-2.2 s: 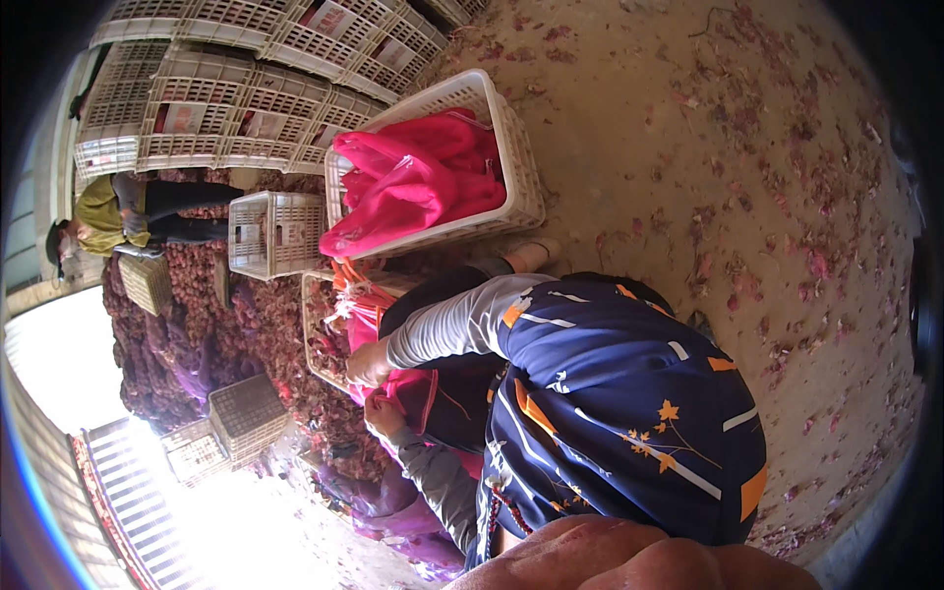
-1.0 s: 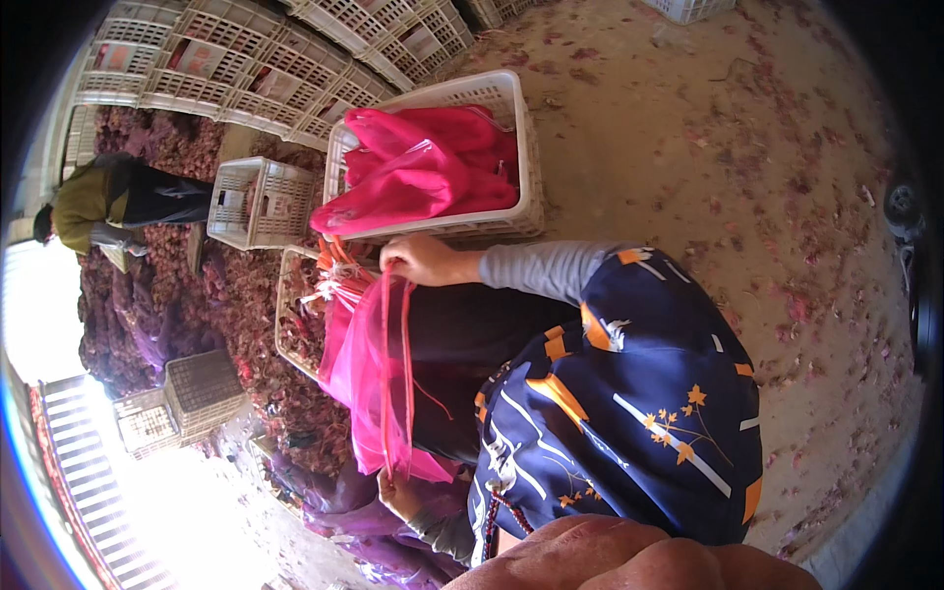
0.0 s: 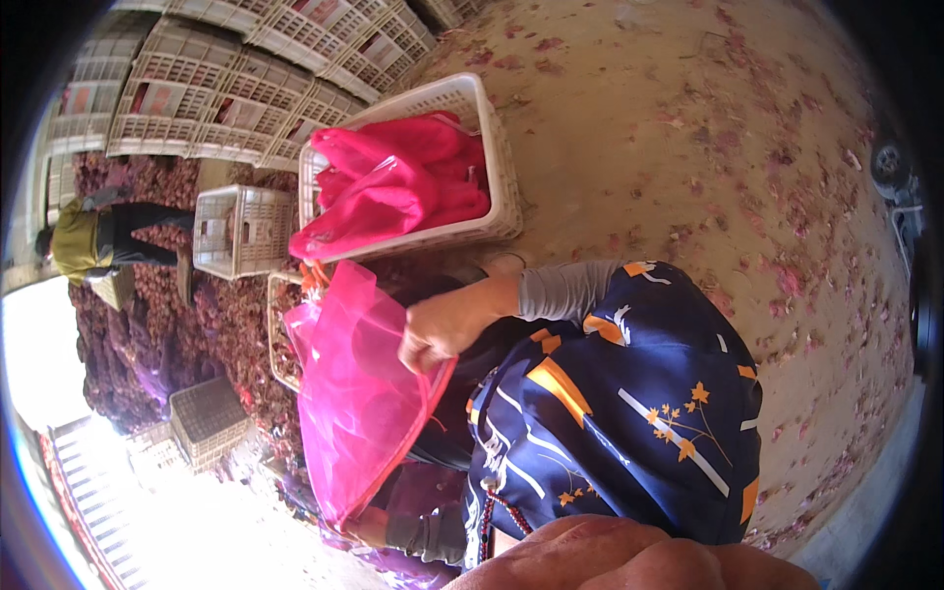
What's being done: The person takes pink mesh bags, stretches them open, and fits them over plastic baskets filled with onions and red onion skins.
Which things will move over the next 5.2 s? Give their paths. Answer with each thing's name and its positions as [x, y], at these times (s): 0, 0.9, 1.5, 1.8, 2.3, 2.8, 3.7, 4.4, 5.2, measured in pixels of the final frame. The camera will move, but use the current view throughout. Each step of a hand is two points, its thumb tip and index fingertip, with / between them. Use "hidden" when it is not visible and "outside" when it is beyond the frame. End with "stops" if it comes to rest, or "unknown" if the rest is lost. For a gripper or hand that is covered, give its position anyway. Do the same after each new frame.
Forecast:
pink mesh bag: [358, 391] [364, 404] [371, 414] [371, 409] [376, 423] [371, 388] [379, 409] [373, 389] [363, 392]
left hand: [347, 498]/[349, 493] [398, 506]/[381, 482] [395, 514]/[386, 506] [447, 472]/[448, 465] [390, 516]/[378, 507] [409, 464]/[399, 460] [393, 528]/[387, 507] [403, 498]/[389, 491] [436, 466]/[412, 463]
right hand: [422, 367]/[422, 361] [345, 292]/[341, 305] [373, 314]/[369, 313] [329, 253]/[329, 260] [396, 376]/[414, 379] [348, 285]/[355, 307] [372, 333]/[373, 337] [391, 311]/[376, 305] [412, 356]/[367, 334]

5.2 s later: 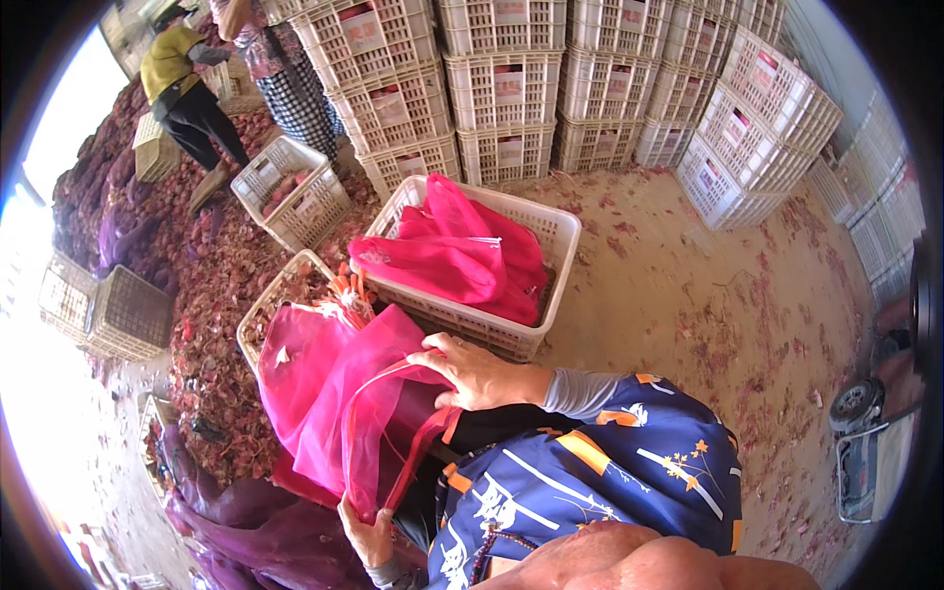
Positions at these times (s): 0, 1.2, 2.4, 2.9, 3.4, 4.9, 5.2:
pink mesh bag: [361, 401] [351, 431] [349, 425] [362, 415] [353, 412] [359, 438] [351, 442]
left hand: [377, 509]/[352, 494] [295, 567]/[291, 548] [301, 530]/[296, 512] [359, 511]/[354, 507] [293, 530]/[287, 521] [329, 553]/[328, 537] [306, 531]/[302, 523]
right hand: [438, 395]/[416, 353] [440, 409]/[444, 416] [444, 383]/[423, 366] [437, 308]/[433, 308] [453, 429]/[461, 426] [445, 348]/[429, 358] [458, 397]/[435, 377]

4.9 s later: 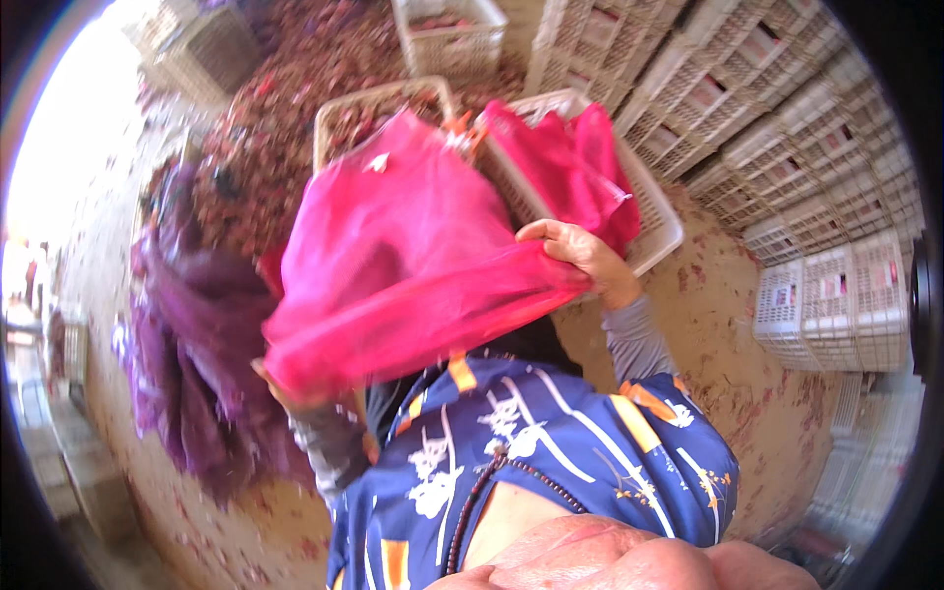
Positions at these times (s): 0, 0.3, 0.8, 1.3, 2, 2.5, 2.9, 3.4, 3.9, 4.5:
pink mesh bag: [413, 273] [394, 272] [411, 277] [414, 258] [395, 266] [408, 279] [400, 261] [409, 266] [449, 263] [446, 267]
left hand: [290, 373]/[298, 355] [276, 337]/[277, 326] [322, 363]/[322, 351] [313, 339]/[313, 330] [282, 338]/[275, 320] [272, 366]/[295, 350] [286, 333]/[279, 322] [276, 349]/[287, 326] [378, 360]/[384, 350] [267, 351]/[285, 316]
right hand: [559, 246]/[530, 244] [528, 296]/[516, 264] [570, 227]/[554, 228] [548, 228]/[546, 223] [523, 269]/[518, 251] [569, 244]/[544, 229] [532, 261]/[528, 247] [554, 257]/[532, 239] [592, 177]/[583, 167] [541, 269]/[541, 277]

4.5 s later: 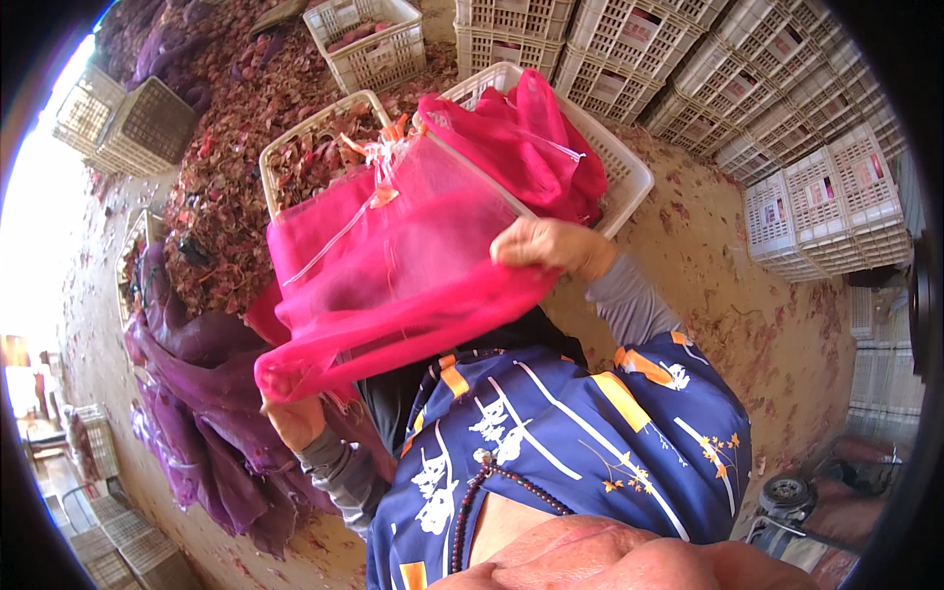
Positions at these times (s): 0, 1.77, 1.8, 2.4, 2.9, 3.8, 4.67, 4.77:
pink mesh bag: [409, 280] [360, 320] [366, 320] [400, 307] [372, 304] [377, 290] [410, 281] [419, 293]
left hand: [265, 403]/[274, 365] [277, 392]/[279, 374] [283, 382]/[277, 369] [323, 386]/[347, 387] [291, 369]/[290, 356] [295, 371]/[293, 358] [356, 383]/[367, 376] [361, 390]/[375, 380]
right hand: [503, 258]/[507, 265] [498, 290]/[479, 265] [495, 289]/[479, 266] [528, 196]/[513, 193] [494, 229]/[489, 221] [500, 211]/[492, 204] [528, 165]/[517, 157] [526, 168]/[512, 166]

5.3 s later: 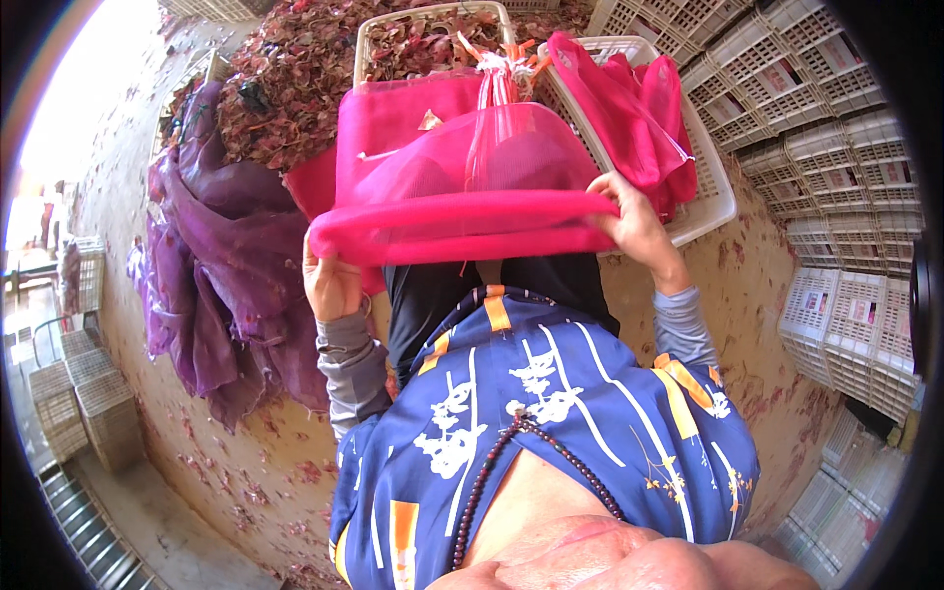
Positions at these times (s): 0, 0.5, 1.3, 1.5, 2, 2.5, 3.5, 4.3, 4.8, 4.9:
pink mesh bag: [466, 199] [494, 220] [492, 228] [480, 224] [482, 251] [549, 250] [519, 179] [647, 122] [644, 135] [639, 131]
left hand: [325, 245]/[323, 222] [322, 277]/[342, 252] [308, 254]/[315, 231] [317, 245]/[320, 231] [298, 266]/[312, 238] [376, 315]/[396, 320] [342, 139]/[364, 127] [429, 179]/[434, 169] [426, 190]/[434, 183] [427, 190]/[437, 183]
right hand: [593, 216]/[593, 192] [627, 199]/[602, 199] [617, 230]/[587, 226] [594, 251]/[579, 216] [581, 264]/[576, 282] [679, 152]/[641, 138] [597, 268]/[575, 232] [628, 143]/[644, 111] [638, 177]/[638, 142] [640, 171]/[639, 139]

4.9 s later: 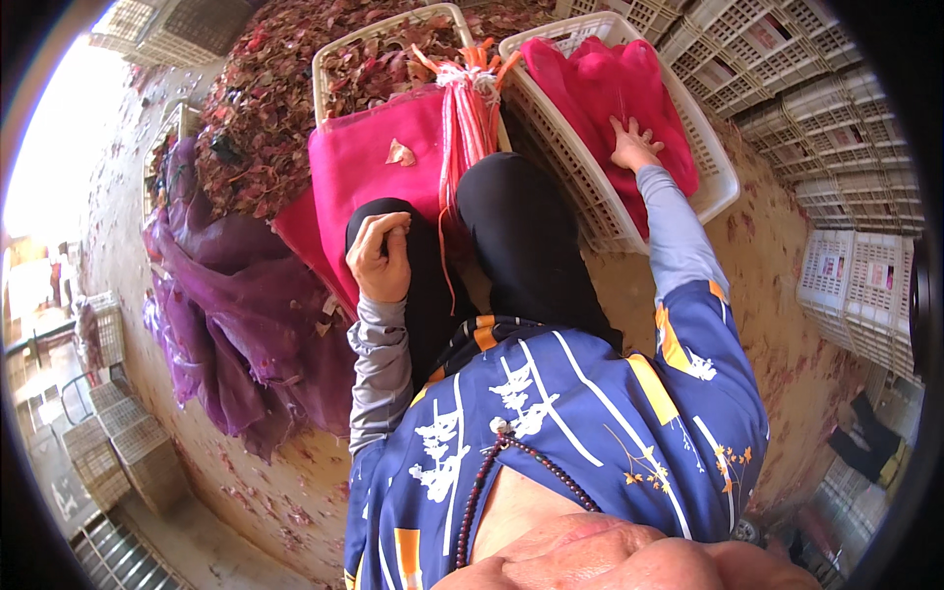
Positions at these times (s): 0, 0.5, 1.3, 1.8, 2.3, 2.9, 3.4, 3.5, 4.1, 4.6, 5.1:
pink mesh bag: [386, 167] [386, 167] [350, 185] [358, 161] [387, 157] [339, 150] [358, 136] [382, 113] [434, 193] [420, 200] [407, 196]
left hand: [396, 223]/[403, 216] [401, 218]/[405, 209] [452, 164]/[418, 155] [409, 121]/[407, 130] [387, 160]/[367, 142] [215, 127]/[223, 114] [200, 123]/[202, 105] [198, 126]/[204, 109] [300, 268]/[298, 251] [324, 315]/[329, 300] [310, 275]/[317, 279]
right hand: [621, 152]/[616, 119] [459, 149]/[443, 146] [408, 133]/[413, 122] [405, 102]/[413, 93] [402, 97]/[413, 85] [411, 98]/[418, 84] [547, 34]/[536, 28] outside [598, 180]/[587, 167] [632, 154]/[618, 146] [630, 130]/[618, 144]

